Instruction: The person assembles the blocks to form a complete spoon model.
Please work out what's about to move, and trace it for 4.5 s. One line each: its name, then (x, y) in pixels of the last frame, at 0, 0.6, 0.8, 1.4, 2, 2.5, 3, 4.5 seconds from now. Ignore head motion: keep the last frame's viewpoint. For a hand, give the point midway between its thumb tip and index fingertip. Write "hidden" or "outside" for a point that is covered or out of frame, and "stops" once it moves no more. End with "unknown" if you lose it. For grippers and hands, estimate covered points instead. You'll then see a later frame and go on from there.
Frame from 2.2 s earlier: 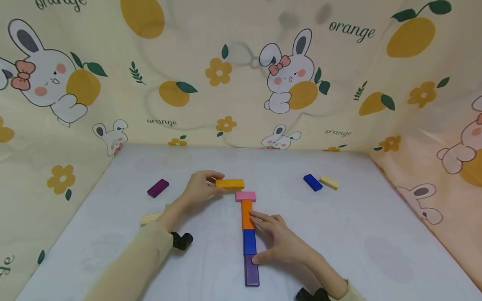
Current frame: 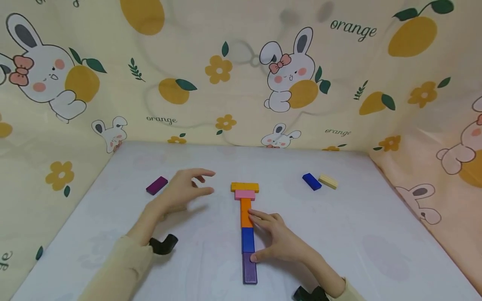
plain wooden block: (152, 217) (152, 217) (152, 215) (151, 217) (152, 220) (152, 222) (153, 222) (149, 205)
left hand: (219, 183) (151, 206) (152, 210) (155, 213) (157, 217) (158, 220) (158, 220) (152, 204)

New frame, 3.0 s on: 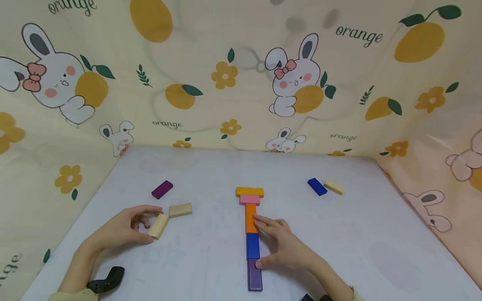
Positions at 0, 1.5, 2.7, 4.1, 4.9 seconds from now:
plain wooden block: (159, 226) (154, 209) (212, 177) (235, 178) (236, 179)
left hand: (163, 224) (157, 207) (216, 178) (238, 178) (238, 179)

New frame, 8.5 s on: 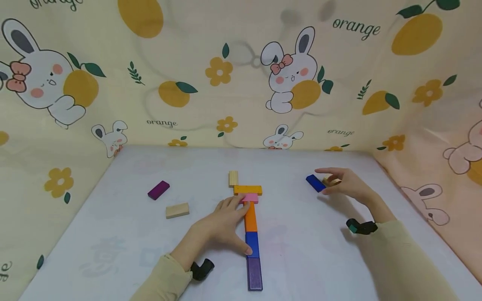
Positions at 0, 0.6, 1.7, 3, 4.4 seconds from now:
dark blue block: (316, 182) (316, 183) (315, 186) (264, 178) (259, 178)
right hand: (322, 181) (322, 183) (319, 185) (269, 178) (264, 176)

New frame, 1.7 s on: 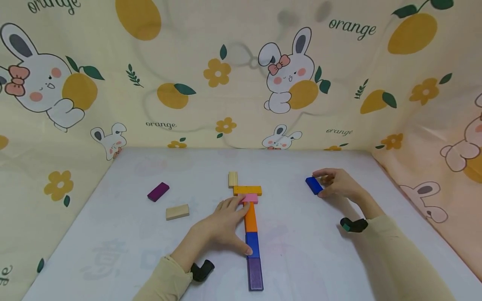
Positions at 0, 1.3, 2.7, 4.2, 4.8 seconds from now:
dark blue block: (314, 186) (263, 178) (257, 178) stops
right hand: (318, 185) (268, 178) (263, 176) (337, 169) (340, 178)

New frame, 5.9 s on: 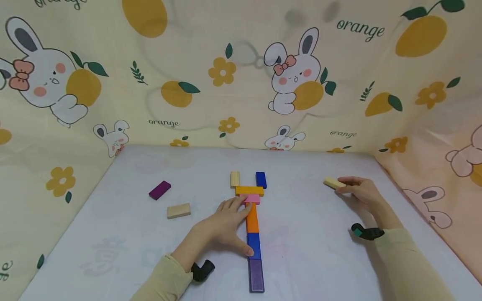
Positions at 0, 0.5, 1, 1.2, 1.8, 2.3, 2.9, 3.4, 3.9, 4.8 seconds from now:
plain wooden block: (334, 184) (326, 178) (291, 172) (278, 173) (255, 179) (251, 180) (249, 181) stops
right hand: (340, 184) (331, 178) (297, 174) (285, 174) (263, 179) (259, 180) (257, 180) (257, 178) (256, 179) (265, 175)

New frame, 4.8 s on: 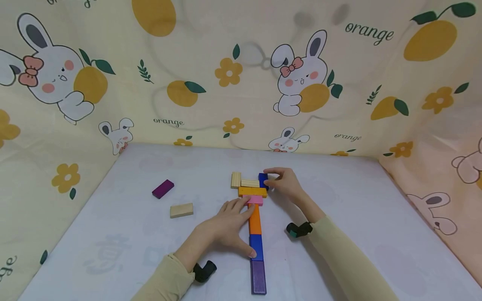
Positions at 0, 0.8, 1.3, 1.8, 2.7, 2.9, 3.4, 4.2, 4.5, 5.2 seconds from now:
darker plain wooden block: (182, 211) (182, 211) (182, 211) (182, 211) (182, 211) (182, 211) (182, 211) (182, 210) (182, 210) (191, 205)
right hand: (268, 176) (268, 178) (268, 189) (263, 206) stops

